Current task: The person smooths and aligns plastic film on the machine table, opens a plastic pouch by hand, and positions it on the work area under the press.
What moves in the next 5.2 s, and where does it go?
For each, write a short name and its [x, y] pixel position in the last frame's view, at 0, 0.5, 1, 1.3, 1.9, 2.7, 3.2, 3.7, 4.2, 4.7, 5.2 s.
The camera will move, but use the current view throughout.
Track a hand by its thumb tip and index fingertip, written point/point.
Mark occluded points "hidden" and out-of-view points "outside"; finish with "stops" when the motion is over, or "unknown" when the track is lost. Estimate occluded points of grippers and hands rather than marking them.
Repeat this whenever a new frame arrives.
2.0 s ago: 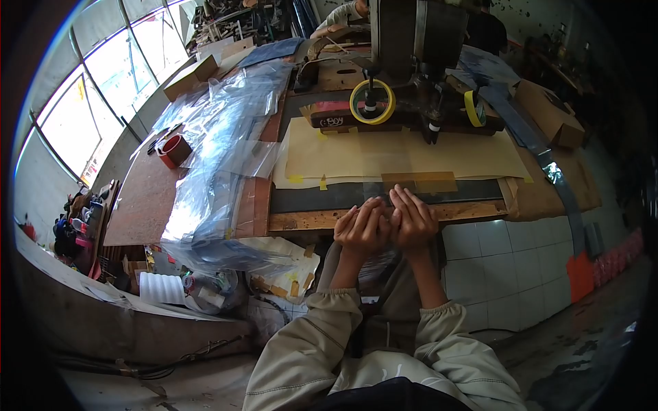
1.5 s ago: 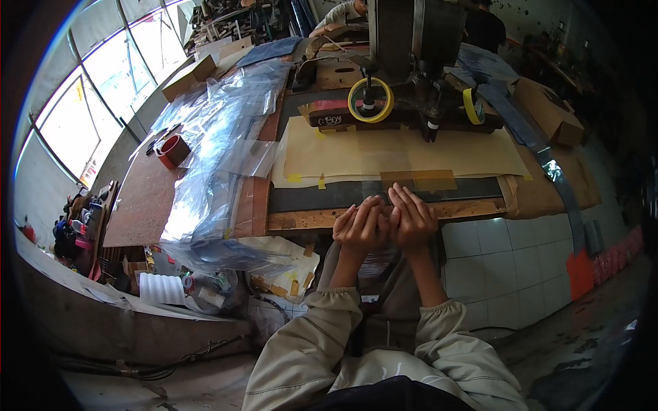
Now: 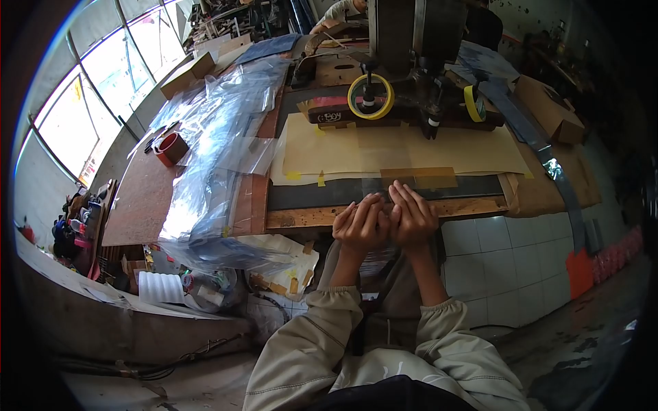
clear plastic pouch: [382, 183] [382, 182] [384, 179] [383, 178] [391, 193] [378, 216] [381, 234] [368, 166] [374, 149] [378, 125] [378, 118]
left hand: [377, 208]/[379, 201] [377, 208]/[380, 201] [367, 234]/[359, 222] [378, 239]/[370, 232] [381, 225]/[391, 237] [391, 266]/[398, 248] [349, 204]/[344, 193] [337, 159]/[334, 143] [354, 148]/[354, 131] [356, 114]/[363, 109] [353, 111]/[363, 119]
right hand: [397, 203]/[394, 187] [398, 203]/[394, 186] [397, 205]/[394, 186] [396, 205]/[393, 186] [434, 217]/[438, 198] [434, 259]/[428, 244] [442, 293]/[422, 276] [422, 250]/[409, 223] [412, 133]/[403, 137] [412, 109]/[407, 111] [410, 105]/[405, 105]

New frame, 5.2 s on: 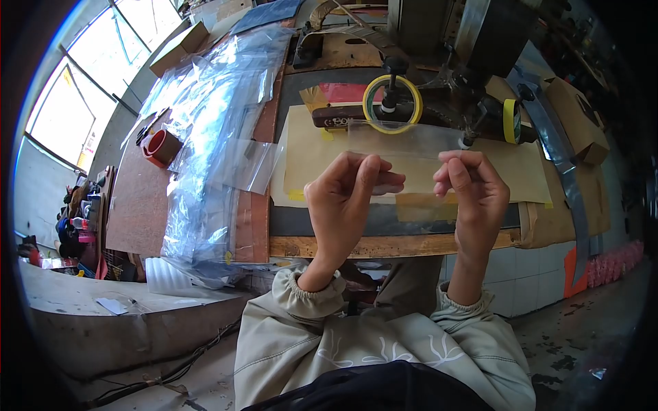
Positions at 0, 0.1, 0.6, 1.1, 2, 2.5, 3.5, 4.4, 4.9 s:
clear plastic pouch: [405, 173] [405, 172] [405, 169] [407, 156] [411, 40] [400, 40] [407, 40] [403, 41] [398, 43]
left hand: [373, 160]/[384, 166] [373, 156]/[384, 162] [375, 155]/[386, 150] [379, 139]/[387, 131] [379, 17]/outside [361, 14]/outside [374, 19]/outside outside outside
right hand: [450, 162]/[442, 157] [451, 162]/[441, 156] [449, 156]/[439, 150] [437, 140]/[447, 104] outside [459, 2]/outside outside [464, 6]/outside [452, 7]/outside

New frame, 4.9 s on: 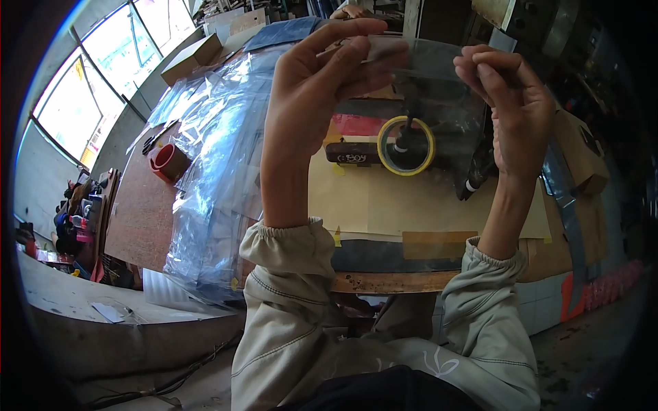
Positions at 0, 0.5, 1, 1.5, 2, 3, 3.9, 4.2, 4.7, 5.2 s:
clear plastic pouch: [427, 99] [422, 105] [426, 146] [439, 227] [428, 223] [421, 218] [410, 217] [408, 215] [330, 213] [199, 91]
left hand: [358, 36]/[378, 24] [347, 40]/[357, 24] [376, 98]/[393, 98] [396, 195]/[409, 188] [388, 198]/[400, 193] [376, 193]/[390, 187] [368, 202]/[378, 190] [365, 203]/[374, 188] [331, 358]/[336, 352] [155, 145]/[150, 132]
right hand: [481, 63]/[471, 54] [472, 69]/[463, 59] [484, 109]/[477, 99] [501, 197]/[506, 173] [488, 181]/[483, 173] [482, 175]/[474, 161] unknown

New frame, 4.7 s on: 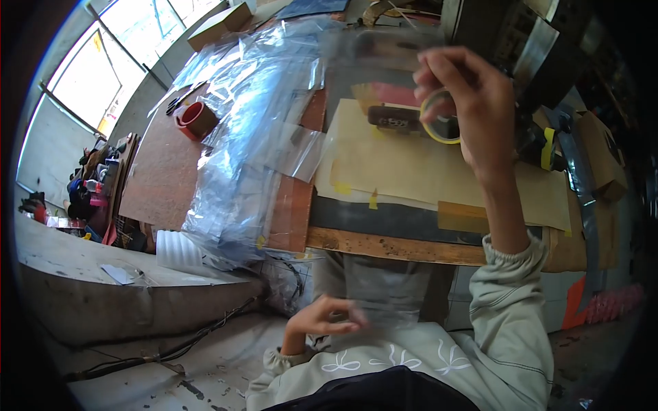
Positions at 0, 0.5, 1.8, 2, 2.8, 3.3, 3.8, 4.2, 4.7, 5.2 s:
clear plastic pouch: [380, 164] [240, 45] hidden hidden hidden hidden hidden hidden hidden hidden
clear plastic pouch: hidden hidden hidden hidden [573, 153] [577, 160] [577, 165] [578, 166] [579, 174] [578, 179]
left hand: [355, 327]/[360, 321] [188, 94]/[183, 82] [360, 220]/[366, 188] [362, 217]/[366, 187] stops
right hand: [428, 56]/[419, 56] outside [584, 186]/[591, 190] [582, 184]/[586, 188] [589, 189]/[590, 195] [593, 194]/[596, 201] [591, 203]/[593, 206] [593, 210]/[595, 208] [597, 216]/[596, 216] [594, 254]/[594, 262]

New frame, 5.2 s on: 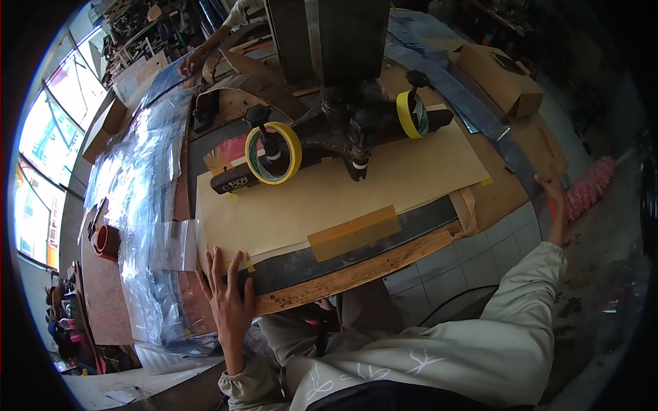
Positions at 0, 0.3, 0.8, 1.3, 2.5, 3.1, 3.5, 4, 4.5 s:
clear plastic pouch: [481, 115] [481, 115] [488, 118] [490, 125] [498, 123] [495, 93] [498, 194] [438, 276] [300, 288]
right hand: [535, 174]/[540, 180] [516, 153]/[525, 149] [525, 147]/[526, 144] [520, 153]/[534, 159] [557, 148]/[551, 140] outside [544, 259]/[542, 236] [489, 270]/[454, 221] [335, 359]/[327, 311]

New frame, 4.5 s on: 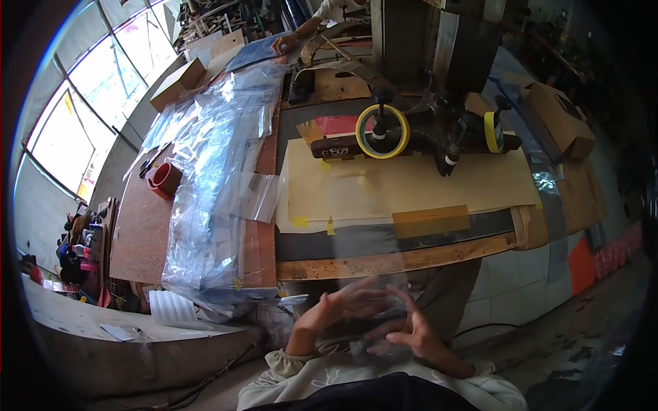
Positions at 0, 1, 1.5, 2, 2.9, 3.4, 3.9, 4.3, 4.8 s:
clear plastic pouch: [370, 262] [383, 243] [385, 236] [385, 234] [387, 236] stops
left hand: [329, 303]/[371, 279] [374, 220]/[372, 192] [377, 213]/[378, 192] [378, 215]/[378, 198] [377, 219]/[379, 204] [378, 219]/[380, 202] [375, 226]/[380, 199] [376, 225]/[385, 193] unknown
right hand: [389, 336]/[392, 288] [389, 206]/[387, 179] [392, 206]/[389, 184] [391, 203]/[391, 187] [391, 203]/[392, 189] [391, 202]/[394, 187] [392, 202]/[393, 197] [392, 203]/[395, 193] [393, 204]/[399, 192]

